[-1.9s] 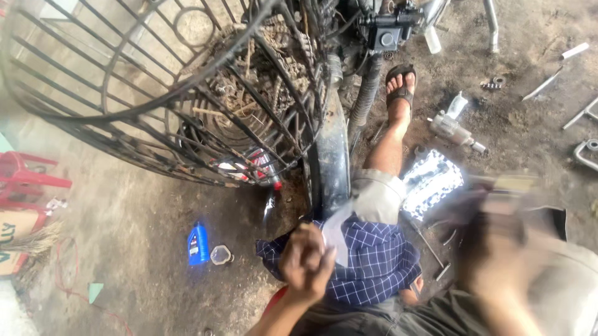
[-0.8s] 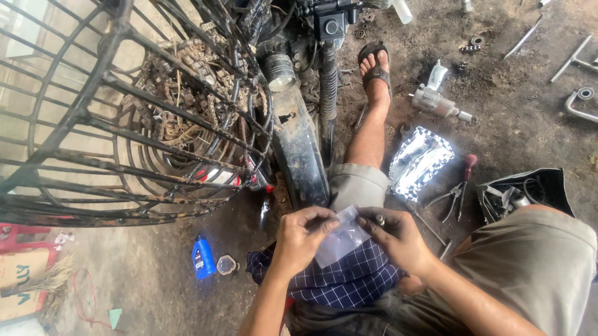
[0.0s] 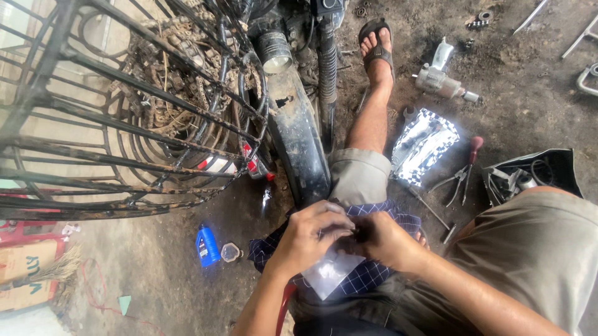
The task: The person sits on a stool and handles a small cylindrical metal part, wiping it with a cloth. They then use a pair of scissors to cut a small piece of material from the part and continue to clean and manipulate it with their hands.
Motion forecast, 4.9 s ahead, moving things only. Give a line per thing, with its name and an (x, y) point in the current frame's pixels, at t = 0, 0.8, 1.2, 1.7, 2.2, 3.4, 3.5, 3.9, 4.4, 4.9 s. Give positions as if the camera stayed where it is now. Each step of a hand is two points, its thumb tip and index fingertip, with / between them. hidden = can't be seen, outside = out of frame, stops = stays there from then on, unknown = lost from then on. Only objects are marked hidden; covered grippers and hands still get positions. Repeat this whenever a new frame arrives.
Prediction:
small cylindrical metal part: (356, 223) (327, 227) (330, 235) (334, 244) (337, 252) (352, 213) (351, 213) (330, 214) (311, 250) (319, 246)
left hand: (349, 234)/(352, 226) (325, 233)/(326, 221) (339, 255)/(323, 255) (342, 250)/(339, 251) (338, 257)/(338, 260) (348, 217)/(342, 211) (347, 217)/(342, 211) (327, 223)/(319, 216) (311, 261)/(298, 250) (309, 251)/(309, 246)
right hand: (341, 251)/(339, 240) (343, 239)/(341, 222) (345, 254)/(339, 243) (357, 253)/(348, 235) (348, 261)/(339, 247) (424, 138)/(434, 141) (429, 144)/(431, 144) (371, 102)/(372, 103) (322, 258)/(310, 244) (329, 255)/(319, 243)

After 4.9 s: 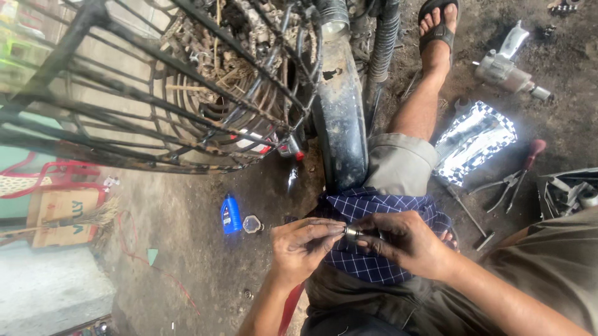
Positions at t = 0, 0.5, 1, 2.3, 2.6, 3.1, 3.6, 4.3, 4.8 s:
small cylindrical metal part: (351, 232) (351, 230) (351, 225) (357, 223) (358, 225) (358, 226) (358, 225) (361, 228) (363, 229)
left hand: (341, 235)/(341, 230) (343, 229)/(342, 226) (346, 229)/(326, 226) (348, 229)/(318, 215) (350, 230)/(319, 214) (349, 228)/(320, 207) (349, 230)/(322, 218) (369, 247)/(357, 218) (366, 236)/(360, 211)
right hand: (361, 244)/(351, 229) (358, 247)/(352, 235) (353, 244)/(350, 233) (368, 230)/(356, 225) (368, 230)/(361, 231) (367, 225)/(364, 231) (361, 232)/(359, 228) (369, 234)/(362, 233) (362, 230)/(357, 226)

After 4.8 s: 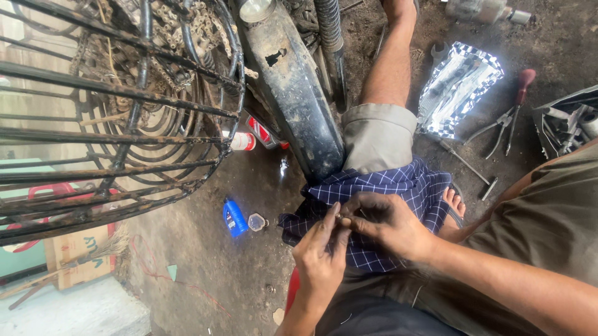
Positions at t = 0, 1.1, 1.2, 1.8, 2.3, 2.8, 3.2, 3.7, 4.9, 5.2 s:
small cylindrical metal part: (344, 221) (345, 232) (346, 232) (344, 233) (358, 210) (362, 188) (373, 191) (373, 193) (361, 198) (358, 199)
left hand: (349, 229)/(336, 204) (354, 242)/(353, 222) (353, 243)/(352, 222) (353, 243)/(353, 224) (370, 220)/(369, 204) (371, 204)/(368, 183) (380, 203)/(380, 192) (385, 204)/(385, 198) (370, 210)/(369, 223) (363, 211)/(363, 227)
right hand: (343, 223)/(339, 219) (361, 225)/(344, 218) (361, 223)/(343, 217) (356, 237)/(342, 219) (366, 213)/(360, 192) (384, 193)/(378, 174) (397, 190)/(385, 175) (381, 198)/(380, 177) (361, 217)/(365, 194) (365, 203)/(361, 191)

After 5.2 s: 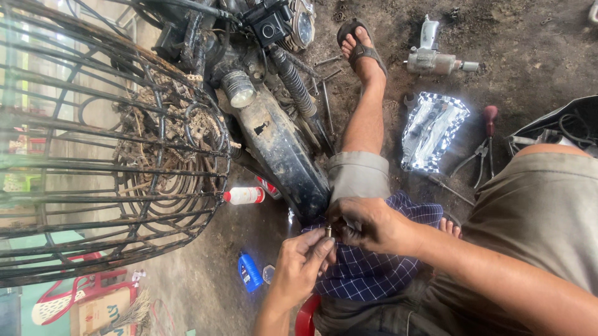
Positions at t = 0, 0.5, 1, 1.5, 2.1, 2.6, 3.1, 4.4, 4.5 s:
left hand: (332, 241)/(337, 255) (333, 240)/(332, 255) (326, 229)/(334, 245) (326, 226)/(329, 247) (327, 223)/(327, 249) (324, 226)/(336, 226) (328, 226)/(342, 225) (327, 227)/(322, 250) (330, 227)/(326, 252)
right hand: (337, 235)/(330, 224) (334, 233)/(332, 226) (337, 231)/(328, 222) (337, 232)/(332, 230) (338, 238)/(339, 235) (337, 237)/(336, 232) (335, 236)/(344, 236) (340, 236)/(340, 230) (343, 233)/(341, 228)

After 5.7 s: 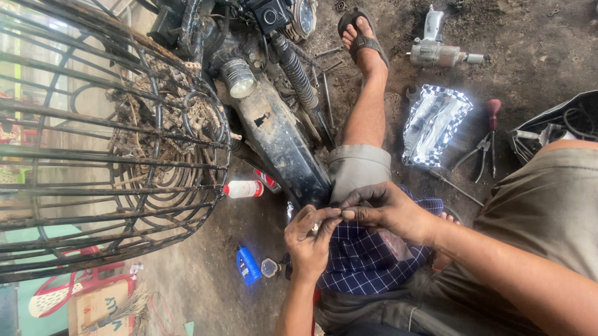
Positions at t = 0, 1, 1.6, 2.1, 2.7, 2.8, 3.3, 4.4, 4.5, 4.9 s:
small cylindrical metal part: (314, 229) (326, 216) (335, 208) (346, 198) (356, 182) (356, 179) (355, 178) (335, 212) hidden hidden
small clear plastic bag: (394, 245) (400, 221) (406, 210) (408, 201) hidden hidden hidden (384, 203) (380, 200) (344, 190)
left hand: (340, 217)/(337, 211) (322, 211)/(333, 203) (327, 203)/(333, 196) (339, 193)/(344, 185) (353, 180)/(354, 173) (352, 176)/(353, 170) (349, 178)/(349, 167) (340, 217)/(343, 211) (364, 218)/(356, 207) (334, 200)/(335, 205)
right hand: (346, 214)/(342, 213) (366, 181)/(360, 178) (371, 176)/(364, 174) (378, 159)/(373, 164) (434, 103)/(441, 106) (432, 106)/(435, 106) (429, 104)/(431, 106) (375, 157)/(358, 159) (372, 158)/(355, 158) (355, 187)/(353, 181)

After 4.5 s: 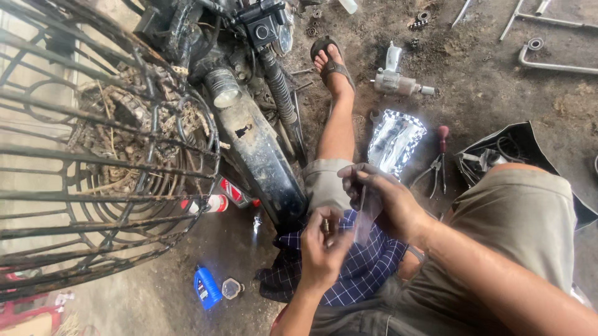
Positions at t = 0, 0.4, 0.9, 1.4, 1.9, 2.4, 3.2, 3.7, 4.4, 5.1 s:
small clear plastic bag: (366, 215) (332, 205) (329, 217) (325, 222) (325, 245) (324, 246) (329, 234) (335, 214) (334, 219) (334, 234)
left hand: (352, 232)/(343, 222) (322, 215)/(321, 220) (314, 220)/(314, 234) (309, 222)/(311, 228) (318, 225)/(319, 219) (313, 226)/(319, 222) (317, 230)/(314, 229) (259, 219)/(286, 195) (259, 225)/(284, 199) (320, 217)/(322, 224)
right hand: (359, 174)/(342, 174) (344, 202)/(341, 197) (343, 203)/(338, 201) (342, 213)/(335, 207) (336, 230)/(343, 235) (336, 227)/(329, 227) (340, 227)/(329, 222) (348, 201)/(343, 195) (345, 203)/(340, 200) (338, 218)/(339, 223)

